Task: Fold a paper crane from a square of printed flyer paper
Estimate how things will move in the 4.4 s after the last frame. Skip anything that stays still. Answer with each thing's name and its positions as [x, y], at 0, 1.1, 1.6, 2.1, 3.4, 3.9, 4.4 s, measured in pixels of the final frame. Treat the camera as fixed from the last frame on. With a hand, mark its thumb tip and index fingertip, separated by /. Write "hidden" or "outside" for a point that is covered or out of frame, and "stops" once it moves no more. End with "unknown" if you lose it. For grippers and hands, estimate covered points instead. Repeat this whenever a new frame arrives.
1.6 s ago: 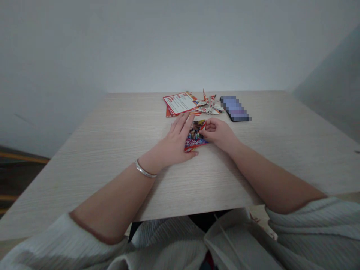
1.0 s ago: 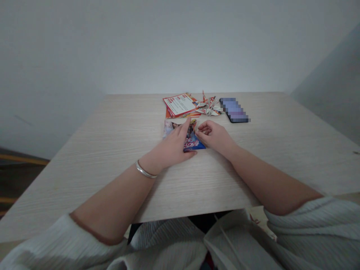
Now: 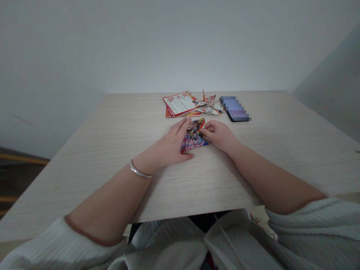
colorful printed flyer paper square: [191, 136] [188, 134] [185, 130] [185, 134] [187, 131] [188, 132] [189, 133]
left hand: [192, 156]/[192, 119] [197, 148]/[188, 107] [197, 141]/[178, 98] [192, 134]/[191, 116] [190, 146]/[197, 141] [193, 148]/[197, 141] [190, 149]/[188, 149]
right hand: [199, 130]/[203, 133] [197, 133]/[198, 135] [196, 137]/[192, 129] [198, 138]/[195, 138] [200, 139]/[196, 137] stops

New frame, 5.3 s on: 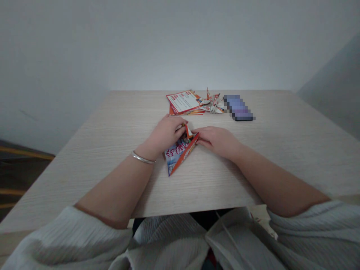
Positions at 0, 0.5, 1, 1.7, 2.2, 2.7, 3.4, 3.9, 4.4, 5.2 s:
colorful printed flyer paper square: [181, 149] [181, 145] [185, 136] [190, 125] [193, 126] [195, 122] stops
left hand: [185, 128]/[187, 129] [188, 121]/[189, 128] [196, 131]/[194, 126] [194, 127]/[195, 122] [199, 131]/[199, 128] [193, 125]/[194, 126] [193, 127]/[195, 129] [195, 128]/[195, 130] [195, 129]/[193, 132] [195, 131]/[191, 135]
right hand: [196, 142]/[192, 140] [195, 139]/[195, 142] [197, 132]/[199, 130] [202, 126]/[199, 126] [201, 126]/[198, 126] [201, 125]/[201, 126] [202, 127]/[201, 130] [200, 128]/[200, 131] [201, 130]/[200, 133] [202, 131]/[200, 133]

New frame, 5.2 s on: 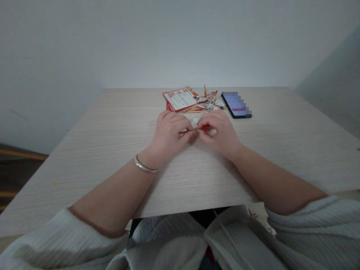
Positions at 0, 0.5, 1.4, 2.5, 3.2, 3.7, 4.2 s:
left hand: [193, 130]/[189, 135] [195, 131]/[189, 136] [194, 130]/[188, 135] [186, 127]/[188, 128] [189, 141]/[190, 150] [191, 137]/[195, 133] [189, 138]/[194, 134]
right hand: [200, 131]/[198, 132] [200, 130]/[199, 132] [203, 129]/[202, 130] [205, 116]/[210, 107] [210, 121]/[209, 112] [205, 129]/[203, 113] [203, 134]/[201, 123]

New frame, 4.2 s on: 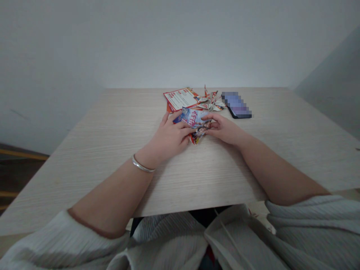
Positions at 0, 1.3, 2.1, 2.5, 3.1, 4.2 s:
left hand: [190, 137]/[194, 133] [184, 129]/[183, 127] [186, 139]/[189, 128] [190, 140]/[192, 132] [199, 141]/[194, 140] [193, 137]/[199, 133]
right hand: [203, 133]/[201, 122] [202, 126]/[202, 127] [205, 134]/[203, 135] [201, 136]/[199, 136] [203, 129]/[204, 132] [202, 133]/[200, 135]

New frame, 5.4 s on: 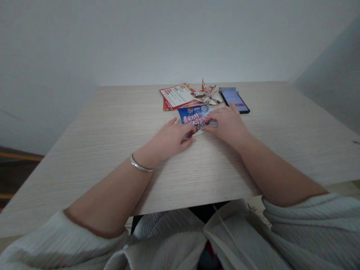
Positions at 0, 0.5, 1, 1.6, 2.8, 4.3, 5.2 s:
colorful printed flyer paper square: [195, 119] [192, 119] [191, 121] [187, 122] [187, 126] [192, 123] [193, 122]
left hand: [193, 141]/[195, 138] [193, 142]/[199, 130] [197, 148]/[200, 132] [190, 142]/[196, 119] [194, 142]/[196, 136] [192, 139]/[195, 126] [193, 127]/[191, 116]
right hand: [202, 127]/[204, 126] [208, 119]/[209, 123] [203, 122]/[206, 109] [199, 124]/[193, 115] [202, 135]/[199, 135] [197, 123]/[199, 130] [201, 126]/[197, 123]

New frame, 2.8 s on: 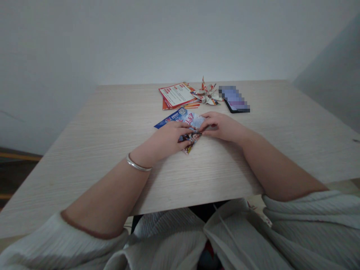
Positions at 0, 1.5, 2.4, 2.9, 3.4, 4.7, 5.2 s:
colorful printed flyer paper square: [187, 124] [192, 122] [192, 120] [194, 120] [192, 121] [192, 121] [188, 123]
left hand: [194, 141]/[196, 135] [192, 138]/[195, 125] [193, 125]/[191, 114] [193, 128]/[187, 116] [195, 129]/[188, 118] [189, 133]/[192, 125] [195, 147]/[201, 138]
right hand: [202, 133]/[199, 134] [197, 122]/[199, 128] [200, 124]/[196, 121] [196, 126]/[196, 116] [198, 126]/[197, 120] [202, 129]/[198, 126] [204, 128]/[200, 128]

